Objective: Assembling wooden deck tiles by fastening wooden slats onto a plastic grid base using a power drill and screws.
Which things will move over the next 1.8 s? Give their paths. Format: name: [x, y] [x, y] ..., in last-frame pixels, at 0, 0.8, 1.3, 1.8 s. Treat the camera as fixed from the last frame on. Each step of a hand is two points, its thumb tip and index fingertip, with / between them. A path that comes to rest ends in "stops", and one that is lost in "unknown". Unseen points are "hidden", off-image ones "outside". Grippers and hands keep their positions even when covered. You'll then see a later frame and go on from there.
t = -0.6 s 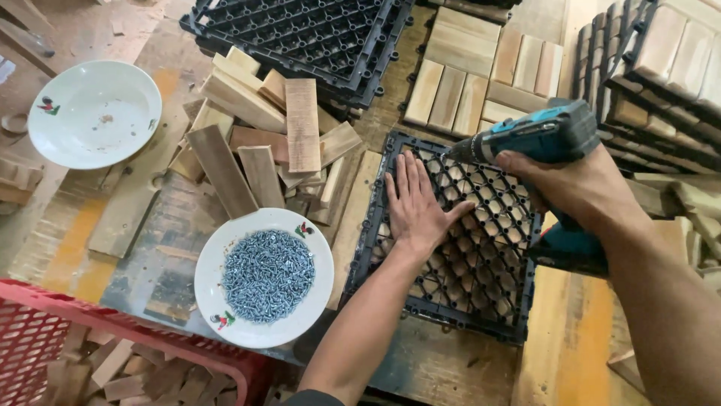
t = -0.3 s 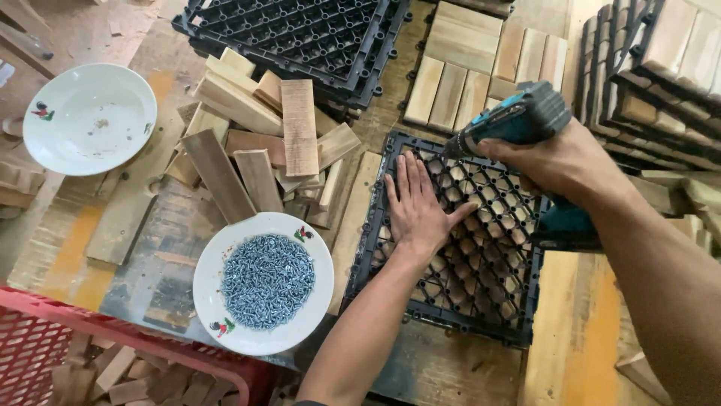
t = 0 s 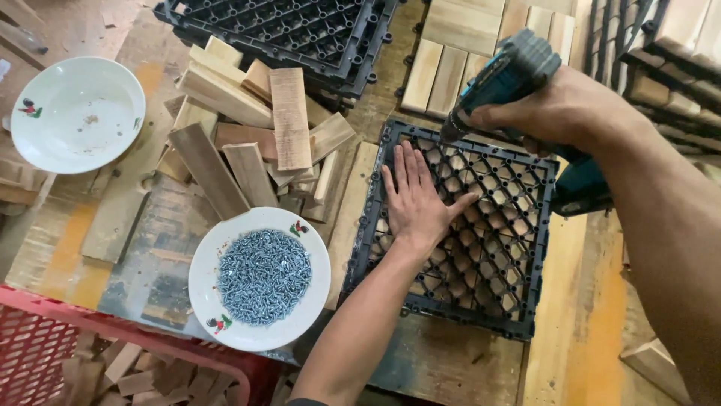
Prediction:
teal and black cordless drill: [510, 79] [504, 121] [621, 245] [653, 344]
left hand: [477, 198]/[411, 149] [445, 227]/[430, 200] [388, 342]/[385, 339] [484, 250]/[493, 248]
right hand: [473, 120]/[496, 116] [472, 155]/[495, 132] [578, 253]/[593, 237] [607, 347]/[611, 340]

